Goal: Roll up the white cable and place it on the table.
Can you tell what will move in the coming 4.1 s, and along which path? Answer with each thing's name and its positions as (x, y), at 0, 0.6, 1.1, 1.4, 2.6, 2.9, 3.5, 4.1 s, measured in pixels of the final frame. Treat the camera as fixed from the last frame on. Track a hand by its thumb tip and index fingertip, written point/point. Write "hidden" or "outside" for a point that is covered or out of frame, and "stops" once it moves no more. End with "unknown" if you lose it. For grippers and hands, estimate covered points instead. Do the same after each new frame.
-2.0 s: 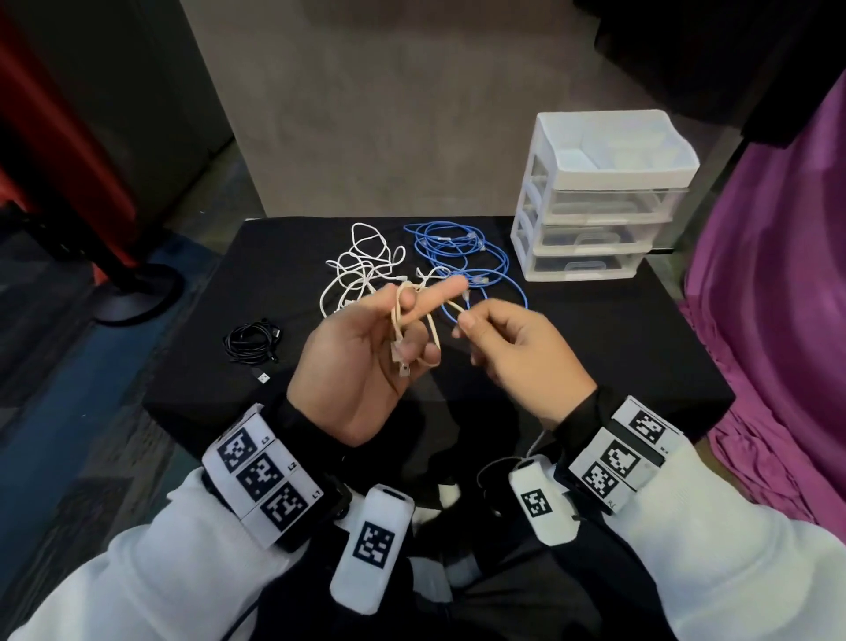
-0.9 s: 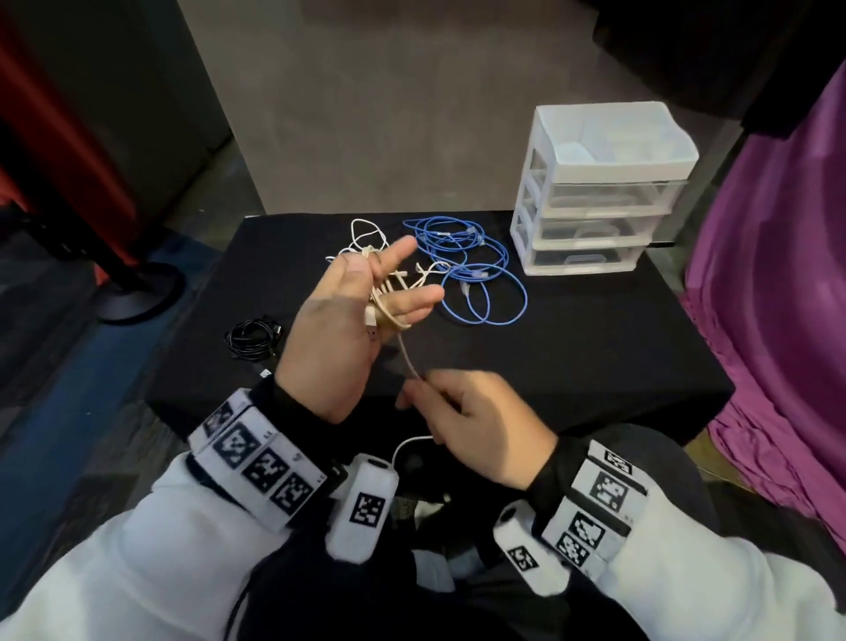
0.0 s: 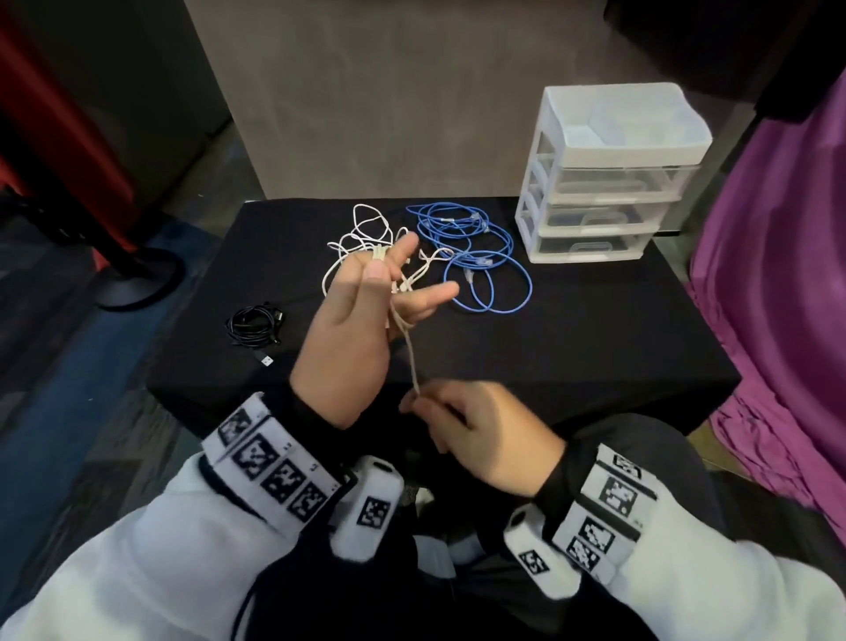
cream-white USB cable: (398, 315) (477, 362) (447, 351) (451, 355) (453, 344) (455, 343) (433, 333) (438, 352)
left hand: (383, 262)/(403, 283) (468, 355)/(470, 394) (425, 314)/(436, 347) (428, 318)/(442, 351) (419, 299)/(442, 335) (420, 298)/(438, 333) (407, 290)/(424, 322) (411, 305)/(427, 337)
right hand: (417, 399)/(404, 411) (474, 345)/(474, 345) (456, 361)/(442, 310) (466, 355)/(442, 322) (472, 331)/(473, 301) (454, 348)/(456, 310) (464, 331)/(459, 329) (456, 359)/(453, 363)

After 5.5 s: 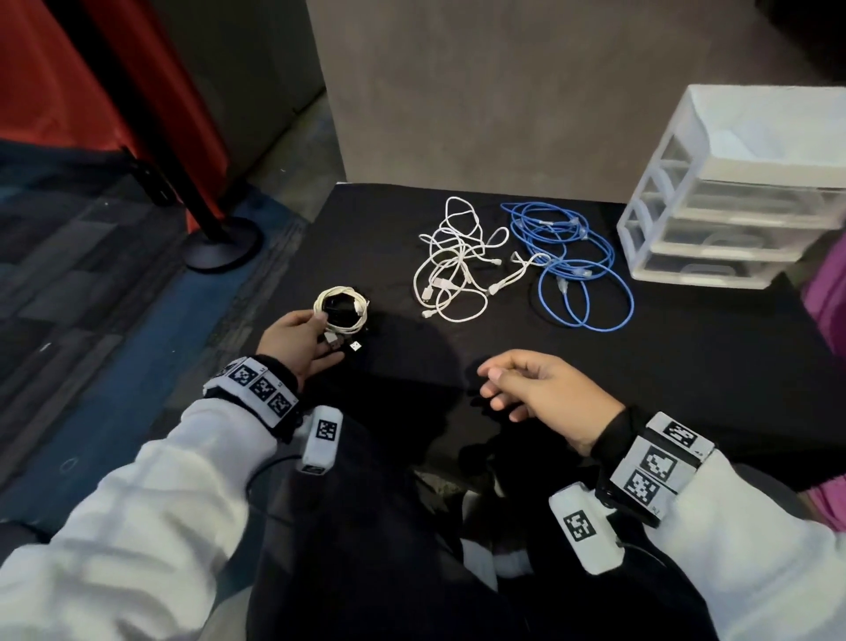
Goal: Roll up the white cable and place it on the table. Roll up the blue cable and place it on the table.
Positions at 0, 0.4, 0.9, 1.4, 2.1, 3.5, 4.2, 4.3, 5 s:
cream-white USB cable: (341, 311) (355, 274) (349, 316) stops
long white USB cable: (455, 260) (455, 260) (455, 260) (462, 275) (499, 269) (560, 257) stops
blue ethernet cable: (566, 254) (566, 254) (566, 254) (566, 254) (569, 256) (654, 187) (538, 335) (548, 322) (613, 211)
left hand: (325, 313)/(327, 314) (338, 277)/(340, 279) (335, 310)/(323, 310) (418, 318)/(424, 304) (465, 269)/(472, 255) (569, 360)/(555, 290) (476, 294)/(491, 310) (494, 291)/(507, 310) (490, 291)/(512, 315)
right hand: (492, 371)/(480, 376) (517, 370)/(505, 375) (449, 330)/(456, 332) (483, 328)/(478, 343) (551, 314)/(559, 273) (817, 222)/(796, 222) (629, 359)/(642, 334) (630, 340)/(673, 285) (734, 269)/(714, 261)

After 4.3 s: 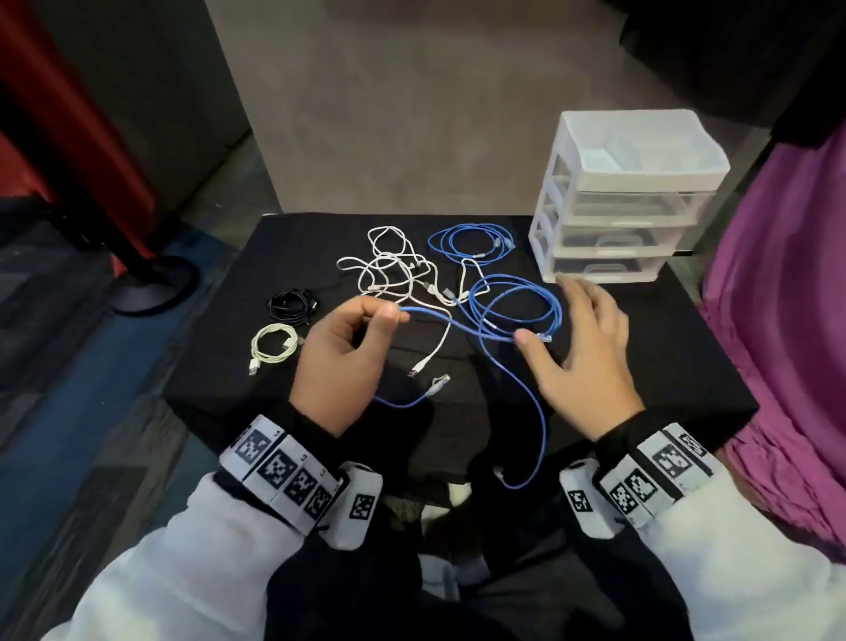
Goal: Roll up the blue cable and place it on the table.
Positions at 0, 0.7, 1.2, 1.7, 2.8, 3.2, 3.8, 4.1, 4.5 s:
blue ethernet cable: (463, 329) (505, 224) (471, 327) (475, 356) (430, 316) (442, 352) (416, 331) (444, 346) (431, 324)
left hand: (390, 305)/(404, 321) (383, 304)/(402, 324) (442, 334)/(437, 361) (453, 338)/(471, 328) (401, 270)/(423, 299) (440, 325)/(462, 339) (391, 276)/(421, 291) (435, 328)/(450, 334) (406, 289)/(437, 317)
right hand: (523, 337)/(555, 284) (593, 266)/(576, 260) (487, 322)/(487, 326) (483, 318)/(497, 321) (469, 340)/(453, 355) (447, 397)/(466, 410) (447, 393)/(451, 421) (471, 370)/(480, 385) (493, 327)/(480, 339)

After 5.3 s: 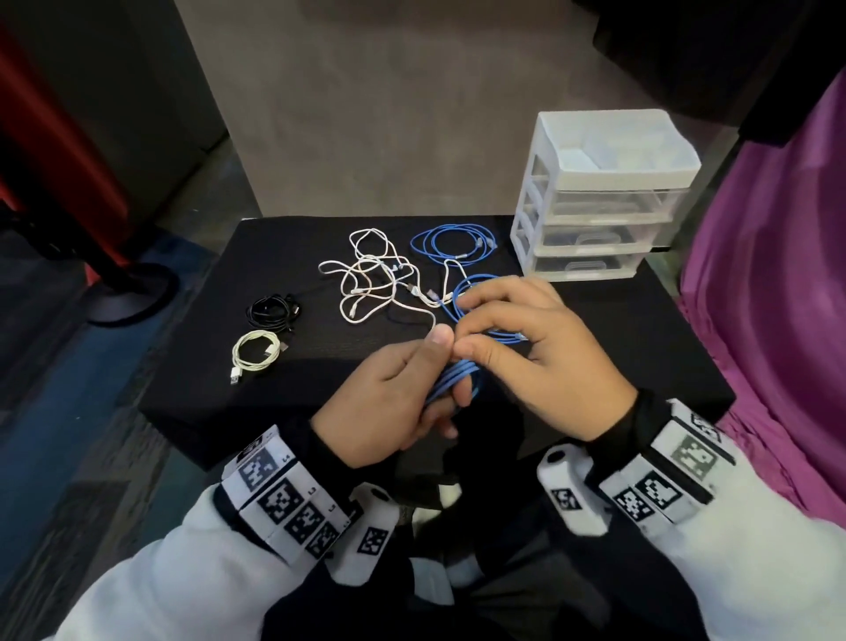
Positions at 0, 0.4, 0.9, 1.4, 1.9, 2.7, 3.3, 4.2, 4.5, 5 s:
blue ethernet cable: (455, 375) (444, 370) (441, 370) (461, 364) (381, 351) (253, 281) stops
blue ethernet cable with white label: (473, 293) (473, 293) (473, 293) (473, 293) (473, 293) (457, 266) (482, 311) (464, 326) (468, 342) (445, 342)
left hand: (445, 324)/(463, 398) (415, 305)/(440, 358) (419, 302)/(438, 345) (418, 354)/(427, 353) (359, 353)/(356, 354) (238, 275)/(229, 306) (427, 349)/(433, 359) (461, 362)/(473, 355) (373, 334)/(386, 333) (364, 272)/(380, 297)
right hand: (458, 339)/(452, 343) (456, 371)/(442, 335) (478, 340)/(462, 326) (460, 337)/(461, 324) (409, 343)/(411, 322) (471, 332)/(467, 334) (512, 328)/(514, 348) (490, 351)/(484, 360) (546, 353)/(554, 299) (499, 319)/(496, 332)

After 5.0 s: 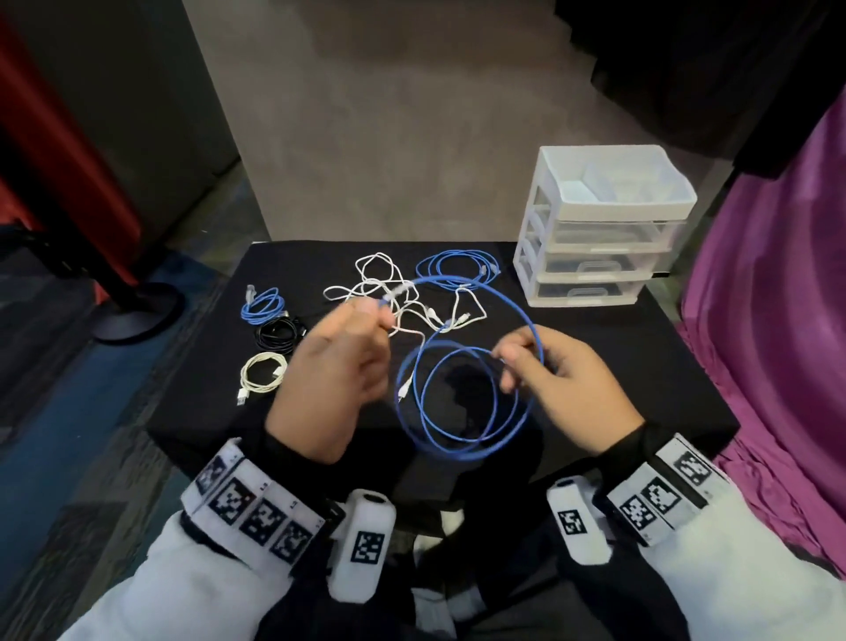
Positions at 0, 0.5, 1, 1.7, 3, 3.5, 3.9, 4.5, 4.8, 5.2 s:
blue ethernet cable with white label: (465, 381) (456, 388) (471, 364) (489, 421) (457, 397) (446, 384) (465, 405) (461, 387) (401, 359) (428, 417)
left hand: (376, 301)/(391, 325) (428, 320)/(445, 326) (471, 370)/(478, 371) (461, 384)/(463, 409) (420, 359)/(437, 380) (407, 364)/(408, 334) (439, 369)/(450, 401) (390, 351)/(408, 375) (329, 320)/(339, 334) (412, 348)/(423, 370)
right hand: (504, 346)/(501, 358) (474, 392)/(461, 383) (517, 352)/(484, 339) (518, 359)/(527, 366) (490, 397)/(501, 420) (482, 399)/(471, 404) (492, 364)/(483, 341) (520, 352)/(535, 377) (486, 448)/(489, 473) (452, 477)/(446, 493)

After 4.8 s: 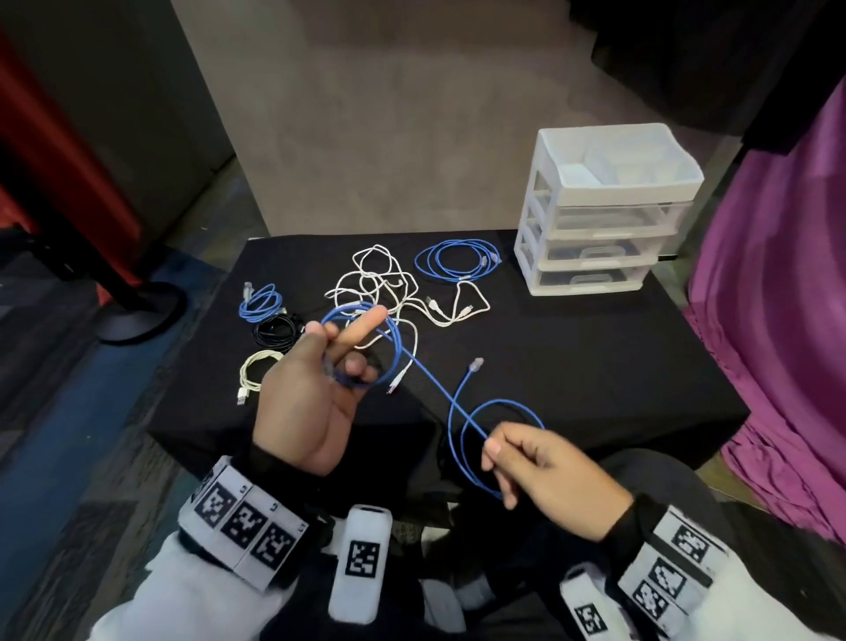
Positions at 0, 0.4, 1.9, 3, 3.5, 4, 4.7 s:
blue ethernet cable with white label: (397, 357) (424, 417) (468, 467) (433, 396) (461, 429) (443, 431) (444, 461)
left hand: (322, 318)/(332, 333) (408, 346)/(419, 367) (424, 402)/(439, 431) (365, 364)/(384, 390) (402, 379)/(422, 405) (399, 382)/(415, 416) (408, 400)/(413, 445)
right hand: (488, 443)/(492, 469) (451, 478)/(446, 493) (453, 394)/(460, 420) (487, 360)/(476, 375) (504, 338)/(500, 369) (514, 330)/(509, 306) (455, 387)/(499, 413)

